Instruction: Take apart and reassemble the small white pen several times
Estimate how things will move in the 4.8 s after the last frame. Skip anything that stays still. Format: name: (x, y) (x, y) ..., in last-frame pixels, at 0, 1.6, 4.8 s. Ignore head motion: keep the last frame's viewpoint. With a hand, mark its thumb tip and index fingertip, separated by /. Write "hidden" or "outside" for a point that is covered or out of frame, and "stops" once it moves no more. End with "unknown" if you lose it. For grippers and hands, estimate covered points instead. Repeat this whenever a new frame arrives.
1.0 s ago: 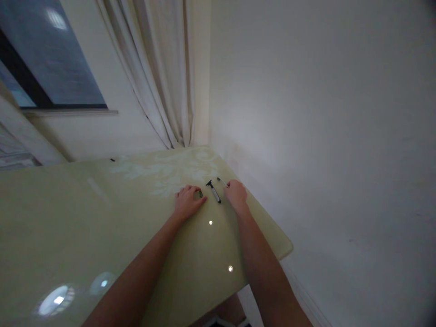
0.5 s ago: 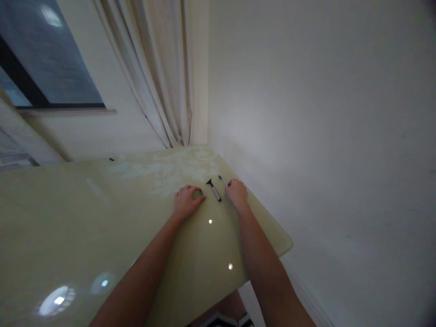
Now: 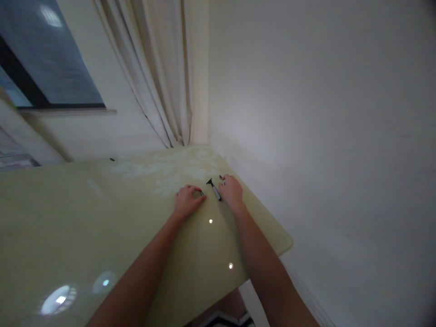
black and silver razor handle: (215, 191) (153, 203) (149, 209)
white pen-like toothbrush: (222, 179) (229, 186) (165, 205)
green and black razor cartridge: (201, 193) (135, 209) (132, 211)
dark razor cartridge: (209, 182) (149, 198) (146, 196)
left hand: (204, 195)/(201, 192) (139, 211)/(140, 206) unknown
right hand: (222, 184)/(222, 181) (155, 206)/(156, 206) (170, 205)/(168, 202)

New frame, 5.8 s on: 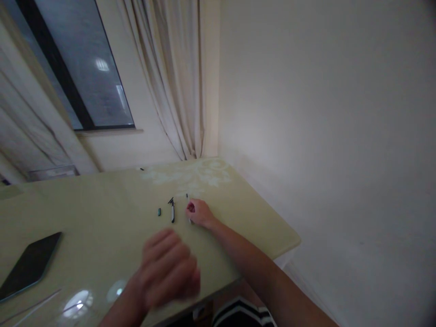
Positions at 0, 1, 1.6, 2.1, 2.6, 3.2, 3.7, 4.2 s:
black and silver razor handle: (172, 211) (174, 209) (174, 209) (172, 205) (195, 200) (194, 213) (210, 194) (233, 190)
dark razor cartridge: (170, 200) (171, 200) (171, 200) (170, 195) (191, 191) (184, 208) (190, 202) (220, 193)
right hand: (187, 211)/(187, 211) (185, 215)/(184, 211) (181, 220)/(181, 213) (184, 209)/(183, 206) (193, 199)/(191, 205) (189, 206)/(192, 218) (216, 181)/(211, 200) (242, 179)/(233, 192)

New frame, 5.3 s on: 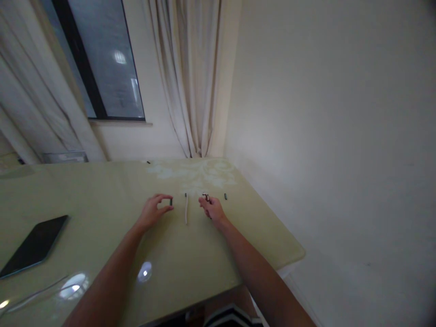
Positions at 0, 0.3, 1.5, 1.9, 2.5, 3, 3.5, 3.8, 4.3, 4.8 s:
green and black razor cartridge: (171, 202) (194, 206) (193, 206) (193, 205) (194, 201) (193, 200) (195, 204) (196, 209) (198, 220) (192, 210)
left hand: (173, 206)/(172, 200) (197, 209)/(197, 201) (196, 205)/(196, 209) (196, 205)/(197, 203) (193, 202)/(193, 203) (196, 203)/(194, 196) (195, 206)/(198, 200) (196, 205)/(196, 201) (198, 224)/(199, 222) (194, 211)/(194, 210)
right hand: (200, 196)/(201, 205) (195, 206)/(195, 208) (195, 208)/(196, 208) (197, 208)/(194, 205) (198, 203)/(196, 205) (197, 203)/(198, 207) (198, 199)/(198, 208) (197, 199)/(198, 207) (206, 196)/(203, 200) (201, 197)/(199, 203)

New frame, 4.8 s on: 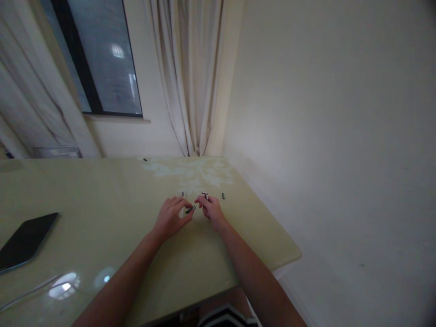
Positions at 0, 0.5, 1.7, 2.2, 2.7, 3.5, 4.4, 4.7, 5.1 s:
black and silver razor handle: (206, 197) (205, 200) (204, 200) (203, 199) (196, 205) stops
green and black razor cartridge: (190, 210) (190, 205) (195, 201) (192, 201) (190, 200) stops
left hand: (191, 210)/(191, 210) (190, 206)/(191, 201) (195, 207)/(194, 196) stops
right hand: (199, 197)/(197, 203) (195, 201)/(196, 208) (197, 199)/(191, 204) (198, 197)/(192, 204) (195, 201)/(191, 208) (193, 204)/(195, 216) (193, 204)/(191, 214) (194, 204)/(190, 211) (194, 204)/(193, 215)

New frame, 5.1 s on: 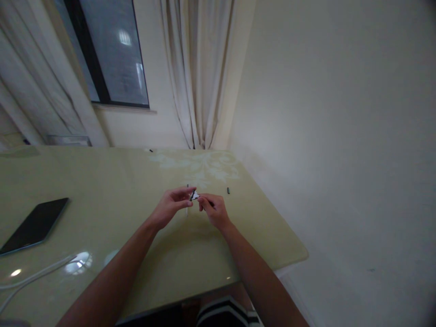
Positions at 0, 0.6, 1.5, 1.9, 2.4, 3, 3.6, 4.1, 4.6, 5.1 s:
black and silver razor handle: (203, 200) (202, 200) (235, 176) (247, 189) (244, 188) (238, 186) (238, 190) (238, 194) stops
white pen-like toothbrush: (187, 210) (187, 210) (187, 210) (186, 200) (194, 195) (194, 196) (217, 189) (246, 186) (239, 191) (213, 181)
green and black razor cartridge: (193, 194) (192, 197) (231, 167) (243, 185) (240, 182) (233, 184) stops
dark razor cartridge: (228, 191) (228, 191) (228, 191) (228, 191) (228, 191) (228, 191) (228, 191) (224, 191) (215, 202) (193, 193)
left hand: (194, 204)/(195, 189) (194, 205)/(195, 192) (188, 194)/(182, 199) (184, 204)/(180, 210) (188, 203)/(183, 209) (189, 203)/(183, 209) (211, 197)/(206, 205) (227, 196)/(226, 188) (212, 202)/(214, 204) (194, 196)/(194, 194)
right hand: (199, 197)/(197, 208) (197, 199)/(192, 205) (232, 176)/(228, 175) (245, 192)/(246, 189) (243, 186)/(241, 188) (236, 186)/(237, 187) (232, 179)/(229, 187) (247, 177)/(236, 186) (236, 179)/(233, 176) (209, 180)/(206, 187)

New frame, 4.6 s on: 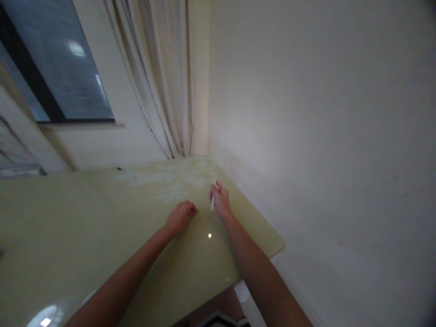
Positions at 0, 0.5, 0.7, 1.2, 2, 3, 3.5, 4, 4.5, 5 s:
white pen-like toothbrush: (214, 195) (168, 195) (150, 198) (155, 206) (157, 204) (155, 210) (159, 210) (160, 212) (157, 218) (159, 211)
dark razor cartridge: (196, 210) (168, 207) (164, 207) (165, 207) (168, 207) (164, 206) stops
left hand: (192, 211)/(195, 212) (169, 210)/(171, 208) (162, 206)/(164, 204) (164, 207)/(163, 206) (169, 211)/(168, 202) (167, 212)/(164, 203) stops
right hand: (212, 183)/(211, 180) (184, 190)/(183, 197) (167, 199)/(171, 206) (168, 206)/(168, 208) (170, 205)/(171, 204) (175, 202)/(178, 211) (175, 202)/(178, 211) (174, 202)/(181, 211) stops

